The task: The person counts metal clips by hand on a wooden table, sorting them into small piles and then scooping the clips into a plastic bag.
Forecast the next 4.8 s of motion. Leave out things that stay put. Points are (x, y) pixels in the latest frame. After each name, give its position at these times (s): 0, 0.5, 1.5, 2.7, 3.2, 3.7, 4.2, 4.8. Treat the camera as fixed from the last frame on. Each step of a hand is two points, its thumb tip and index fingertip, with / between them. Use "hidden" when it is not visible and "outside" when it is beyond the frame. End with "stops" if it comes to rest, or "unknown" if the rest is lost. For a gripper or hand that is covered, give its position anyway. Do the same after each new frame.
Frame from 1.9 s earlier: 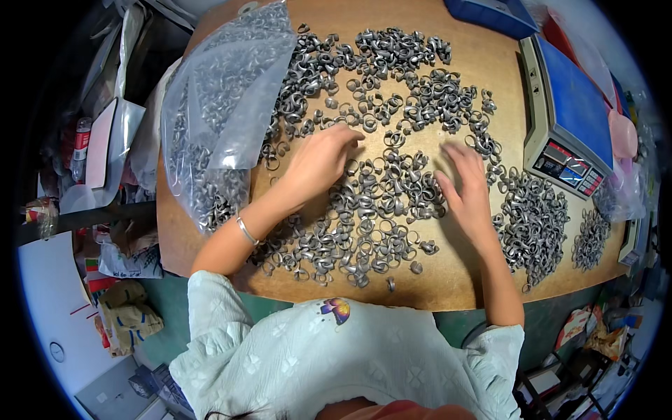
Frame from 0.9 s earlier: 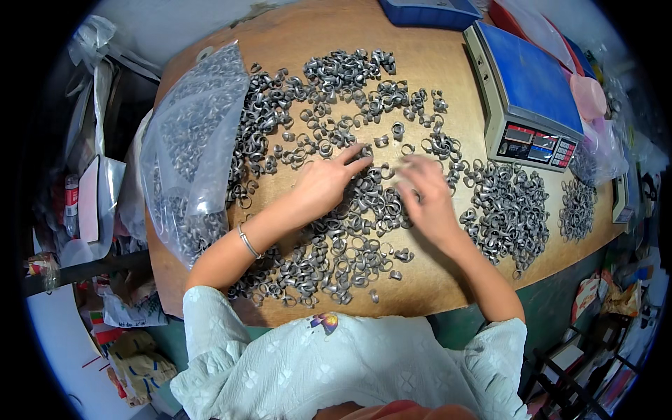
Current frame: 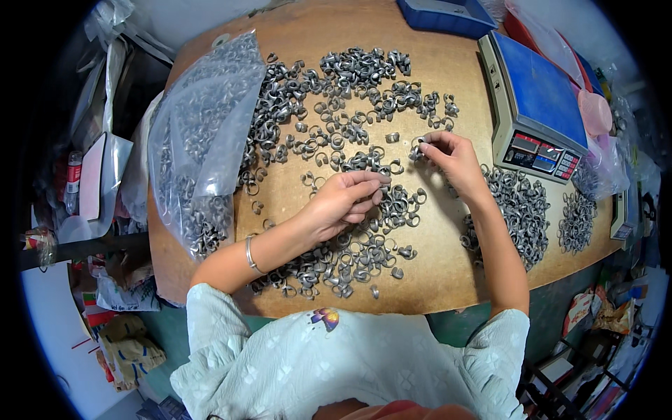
large loose pile of metal clips: (362, 231) (362, 231) (362, 231) (367, 196) (366, 195) (365, 195) (367, 196) (353, 208)
small handful of metal clips: (418, 150) (399, 173) (354, 199) (325, 198) (322, 197) (324, 201) (315, 218) (281, 221)
left hand: (375, 183)/(388, 182) (394, 186)/(388, 175) (365, 178)/(376, 183) (332, 185)/(343, 168) (331, 172)/(345, 166) (336, 178)/(347, 164) (327, 198)/(336, 180) (280, 199)/(285, 181)
right hand: (420, 148)/(419, 146) (403, 174)/(402, 173) (403, 101)/(409, 80) (373, 157)/(371, 127) (368, 161)/(361, 137) (354, 126)/(349, 99) (376, 134)/(374, 115) (337, 135)/(327, 114)

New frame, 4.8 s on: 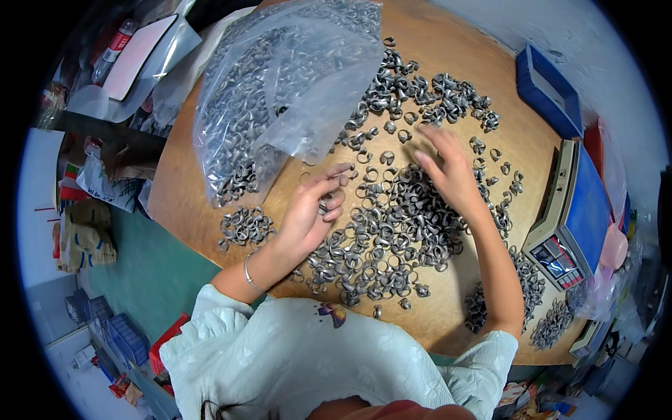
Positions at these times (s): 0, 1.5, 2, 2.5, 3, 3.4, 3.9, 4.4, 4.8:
clear plastic bag of metal clips: (281, 89) (271, 97) (269, 91) (275, 82) (260, 115) (234, 147) stops
large loose pile of metal clips: (401, 229) (391, 229) (392, 227) (387, 233) (384, 231) (381, 232) (365, 240) (367, 239) (360, 241)
small handful of metal clips: (324, 205) hidden hidden hidden hidden hidden (207, 232) (209, 238) (200, 228)
left hand: (337, 184)/(347, 167) (259, 129)/(258, 131) (249, 113)/(252, 121) (244, 112)/(242, 126) (252, 141)/(247, 132) (212, 235)/(224, 231) (226, 229)/(215, 214) (231, 238)/(218, 219) (238, 246)/(216, 224)
right hand: (419, 154)/(420, 129) (344, 259)/(333, 236) (335, 241)/(331, 213) (378, 165)/(384, 125) (358, 257)/(355, 220) (312, 289)/(293, 262) (267, 272)/(258, 235) (282, 272)/(266, 248) (262, 251)/(261, 215)

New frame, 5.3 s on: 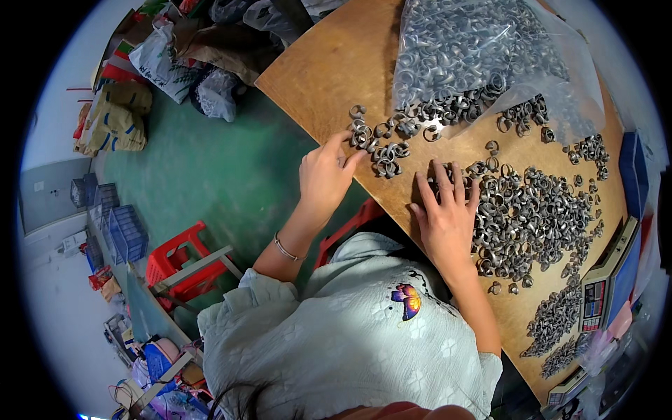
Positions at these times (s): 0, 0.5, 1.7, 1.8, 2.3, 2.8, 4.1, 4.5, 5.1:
large loose pile of metal clips: (523, 218) (526, 218) (532, 223) (533, 224) (537, 223) (539, 223) stops
left hand: (359, 158)/(345, 134) (421, 218)/(436, 188) (421, 177)/(433, 160) (429, 189)/(441, 169) (420, 190)/(423, 182) (435, 219)/(446, 198) (470, 211)/(482, 195) (453, 219)/(467, 208) (454, 205)/(464, 194)
right hand: (415, 207)/(421, 174) (463, 229)/(475, 201) (407, 217)/(424, 186) (414, 224)/(426, 194) (439, 230)/(468, 200) (456, 250)/(472, 237) (484, 271)/(496, 268) (497, 272)/(516, 260) (455, 263)/(463, 249)

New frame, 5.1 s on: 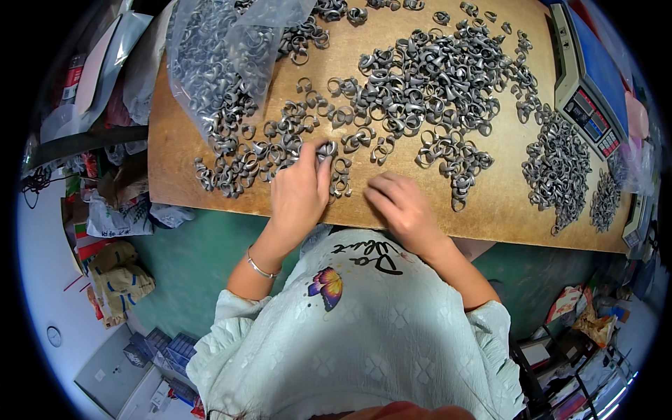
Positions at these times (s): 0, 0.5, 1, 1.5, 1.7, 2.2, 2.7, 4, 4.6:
large loose pile of metal clips: (433, 89) (436, 86) (434, 84) (438, 79) (439, 80) (433, 87) (440, 79) (448, 75) (444, 74)
left hand: (325, 160)/(324, 144) (320, 159)/(326, 136) (304, 160)/(320, 144) (331, 145)/(356, 111) (311, 151)/(329, 126) (285, 134)/(294, 114) (339, 175)/(364, 154) (343, 158)/(365, 134) (365, 190)/(396, 167)
right hand: (378, 205)/(371, 188) (365, 165)/(372, 121) (383, 155)/(390, 115) (388, 143)/(386, 106) (395, 152)/(389, 120) (368, 177)/(368, 132) (379, 151)/(383, 109) (397, 139)/(408, 115) (428, 149)/(443, 116)

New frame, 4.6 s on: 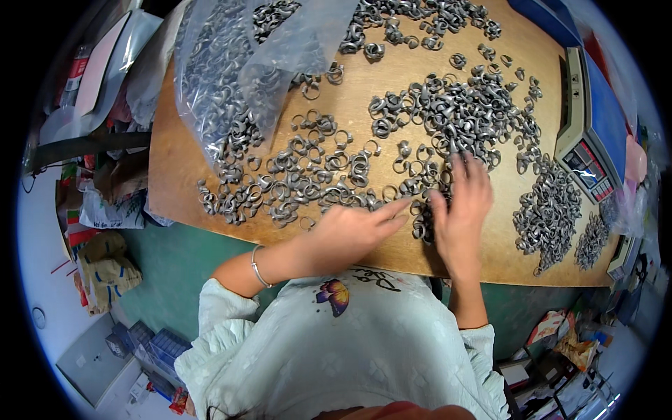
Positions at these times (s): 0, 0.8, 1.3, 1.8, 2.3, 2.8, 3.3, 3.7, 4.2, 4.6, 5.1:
large loose pile of metal clips: (454, 124) (457, 128) (457, 128) (457, 128) (457, 128) (456, 126) (445, 134) (439, 144) (438, 151) (425, 166) (419, 175)
left hand: (363, 230)/(395, 211) (369, 215)/(393, 195) (372, 228)/(397, 210) (374, 232)/(403, 219) (391, 225)/(421, 214) (391, 173)/(424, 157) (365, 147)/(395, 124) (361, 159)/(388, 135) (385, 172)/(413, 151) (363, 151)/(396, 126) (381, 160)/(418, 146)
right hand: (426, 194)/(445, 165) (437, 227)/(449, 200) (467, 222)/(480, 201) (477, 232)/(495, 214) (480, 226)/(494, 208) (427, 208)/(445, 170) (437, 153)/(452, 113) (446, 192)/(450, 163) (459, 171)/(462, 139) (427, 195)/(428, 149) (446, 203)/(445, 161)

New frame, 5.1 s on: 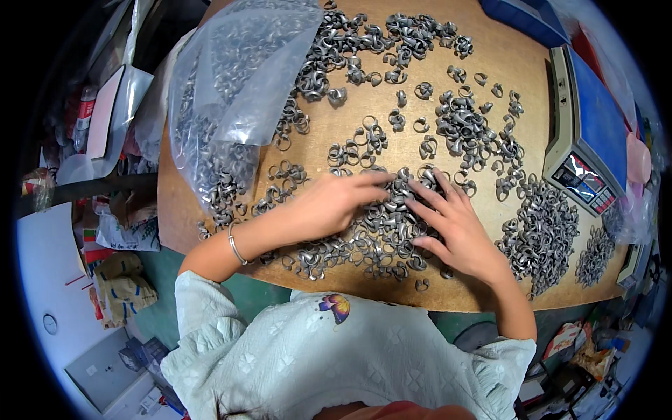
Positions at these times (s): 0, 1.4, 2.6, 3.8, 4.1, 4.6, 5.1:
large loose pile of metal clips: (383, 215) (388, 200) (407, 202) (414, 192) (414, 192) (418, 197) (419, 202)
left hand: (351, 202)/(385, 185) (330, 97)/(341, 101) (364, 164)/(381, 163) (425, 213)/(439, 216) (433, 220)/(453, 217) (434, 240)/(448, 236) (432, 264)/(447, 262)
right hand: (418, 238)/(415, 196) (412, 208)/(425, 163) (434, 203)/(453, 165) (457, 246)/(492, 223) (430, 251)/(459, 221) (425, 253)/(452, 221) (470, 242)/(505, 226)

